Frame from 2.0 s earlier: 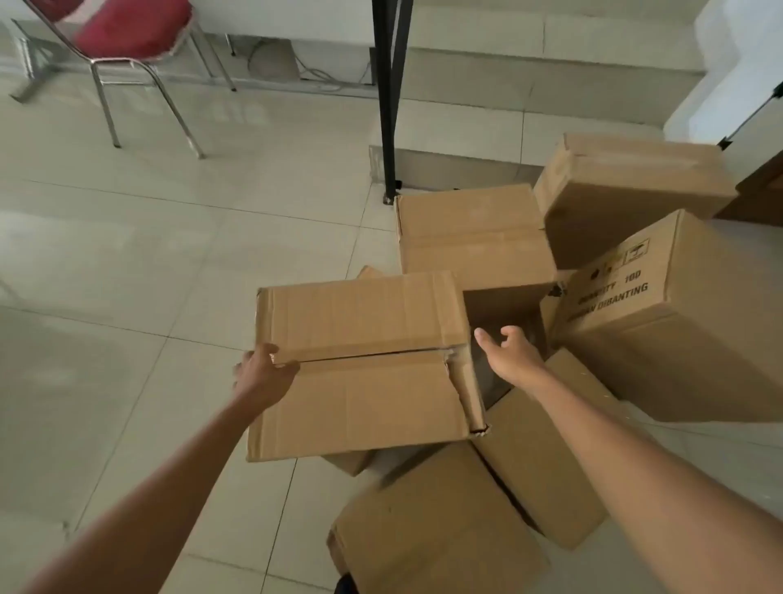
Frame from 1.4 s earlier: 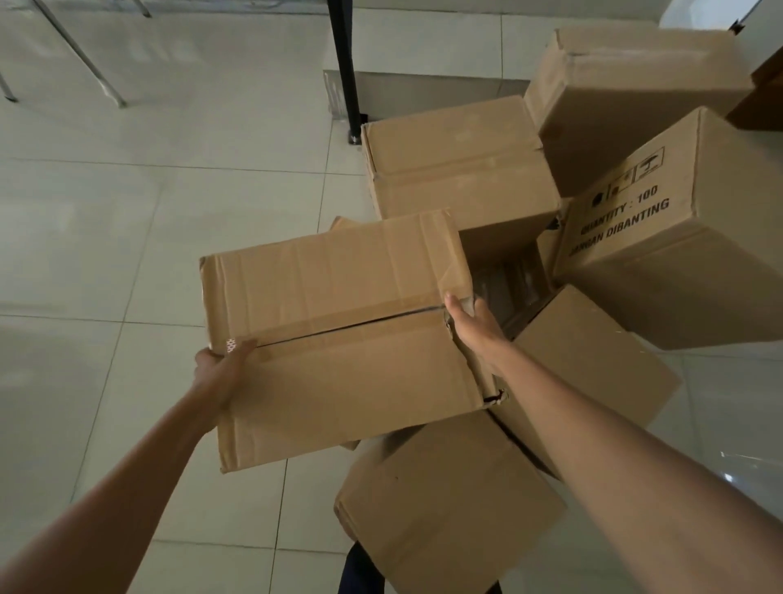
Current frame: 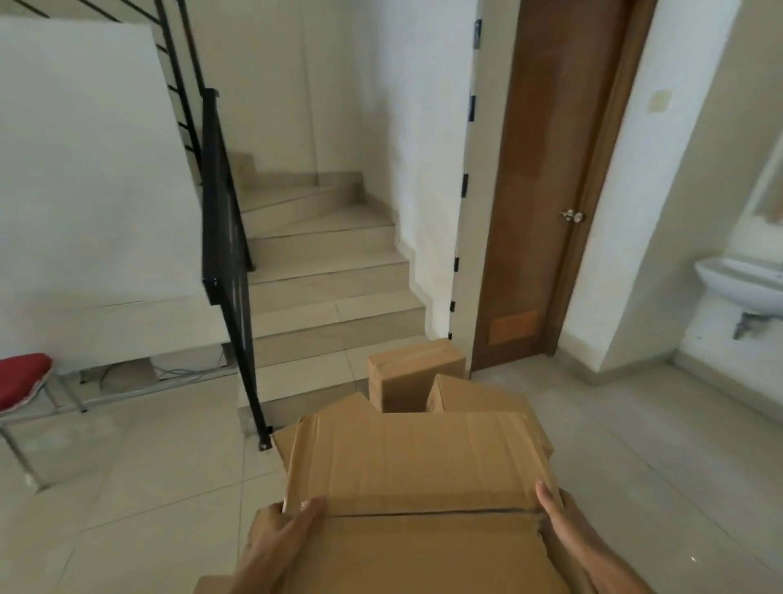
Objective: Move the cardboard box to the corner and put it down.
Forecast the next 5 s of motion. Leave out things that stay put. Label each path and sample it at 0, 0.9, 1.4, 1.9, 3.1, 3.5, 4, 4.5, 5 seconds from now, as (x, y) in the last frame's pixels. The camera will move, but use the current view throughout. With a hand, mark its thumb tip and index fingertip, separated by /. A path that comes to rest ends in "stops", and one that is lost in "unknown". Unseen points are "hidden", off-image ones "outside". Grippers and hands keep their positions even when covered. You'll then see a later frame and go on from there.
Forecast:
cardboard box with torn corner and green stripe: (418, 505) outside hidden hidden hidden hidden hidden hidden hidden
left hand: (324, 494)/(301, 517) outside unknown
right hand: (530, 477)/(536, 494) outside unknown

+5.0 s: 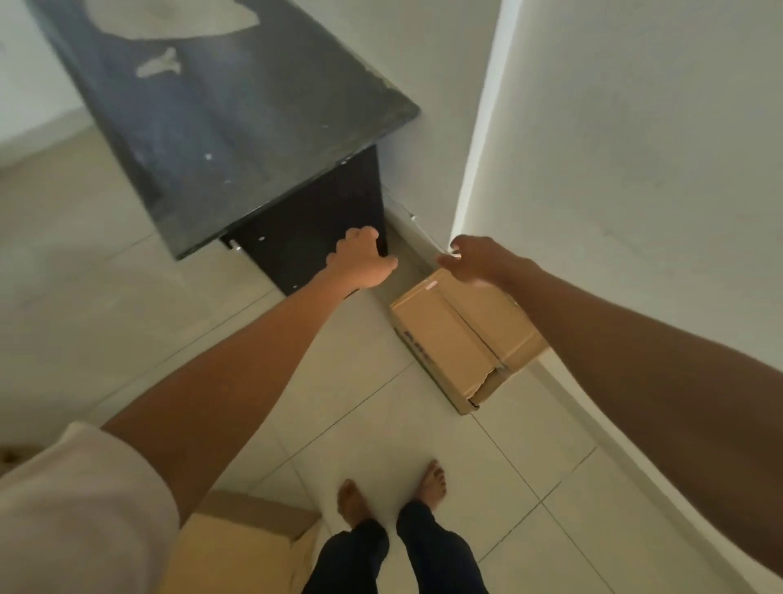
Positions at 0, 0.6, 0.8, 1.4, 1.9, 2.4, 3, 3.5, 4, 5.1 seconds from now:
taped cardboard box with small hole: (239, 551) (239, 551) (239, 551) (239, 551) (239, 551) (239, 551) (239, 551) (239, 551) (252, 554) outside
left hand: (395, 260)/(375, 235) (43, 513)/(10, 480) outside outside outside outside outside outside outside outside
right hand: (436, 256)/(453, 249) (106, 422)/(150, 368) outside outside outside outside outside outside outside/(139, 572) outside/(57, 555)

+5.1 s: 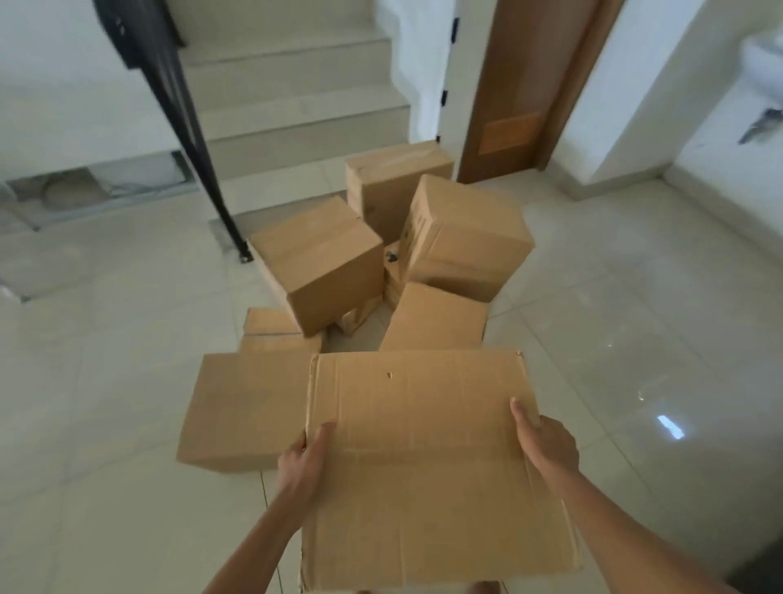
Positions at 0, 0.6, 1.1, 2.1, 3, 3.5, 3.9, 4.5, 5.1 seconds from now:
taped cardboard box with small hole: (431, 465) (519, 523) outside outside outside outside outside outside outside
left hand: (333, 420)/(328, 429) (430, 462)/(405, 424) outside/(560, 504) outside outside outside outside outside outside
right hand: (516, 398)/(533, 433) (716, 535)/(716, 552) outside unknown

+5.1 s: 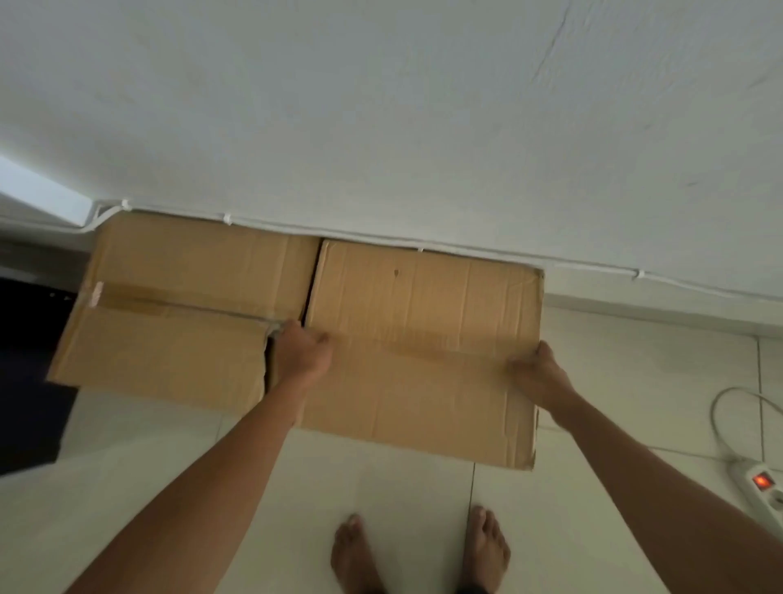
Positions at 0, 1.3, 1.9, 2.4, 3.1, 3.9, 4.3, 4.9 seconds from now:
taped cardboard box with small hole: (418, 350) (399, 395) stops

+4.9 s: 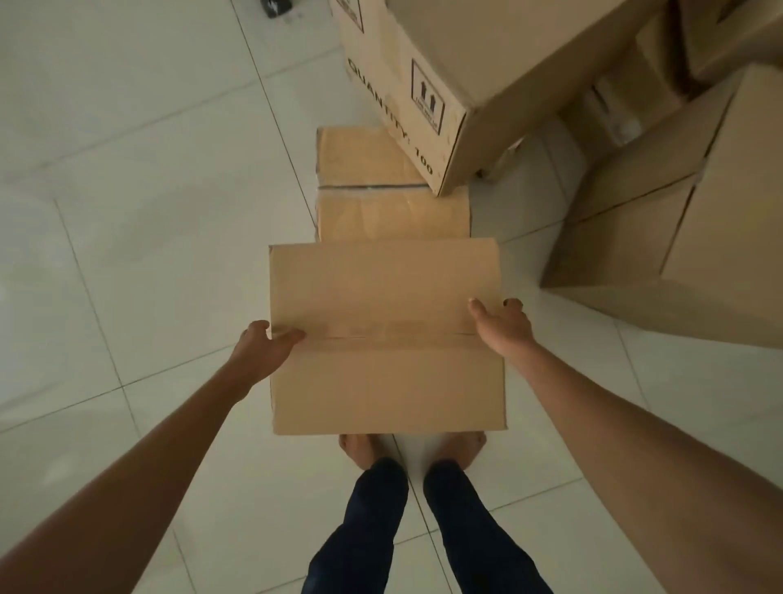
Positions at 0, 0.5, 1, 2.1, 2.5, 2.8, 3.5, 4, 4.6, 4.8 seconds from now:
smooth plain-topped cardboard box: (387, 337) (402, 340) (428, 337) hidden hidden hidden hidden hidden outside outside
left hand: (303, 330)/(267, 325) (313, 326)/(287, 329) (189, 409)/(203, 355) unknown
right hand: (474, 295)/(508, 304) (497, 300)/(520, 323) (740, 211)/(711, 293) unknown

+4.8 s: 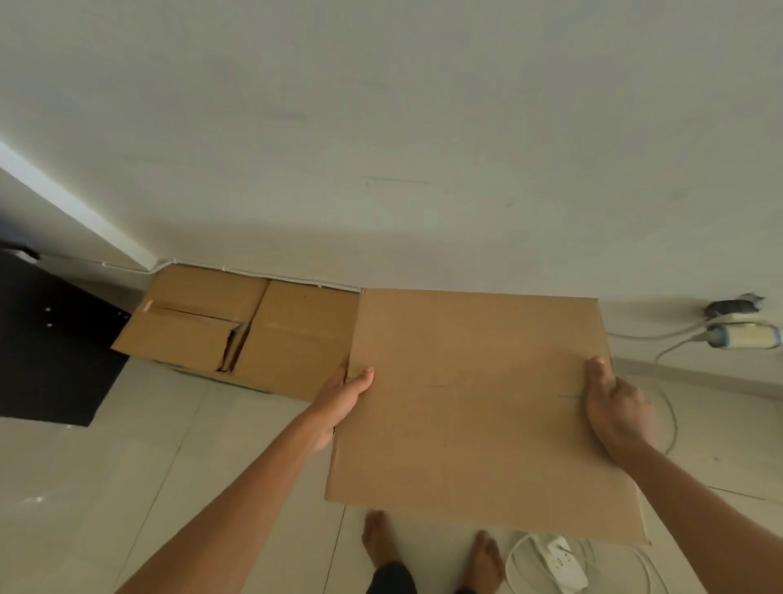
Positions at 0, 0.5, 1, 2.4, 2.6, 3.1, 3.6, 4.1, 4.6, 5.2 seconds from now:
smooth plain-topped cardboard box: (480, 410) (476, 411) (451, 388) (432, 360) (432, 360) (432, 360) (432, 360) hidden hidden hidden
left hand: (374, 364)/(362, 357) (409, 369)/(398, 362) (399, 356)/(385, 353) (384, 351)/(377, 348) (368, 358)/(365, 366) (272, 271)/(274, 271) outside unknown
right hand: (604, 356)/(603, 389) (562, 387)/(557, 406) (521, 369)/(517, 383) (431, 342)/(449, 336) (417, 322)/(433, 316) (343, 254)/(377, 251) (46, 284)/(121, 250) outside unknown

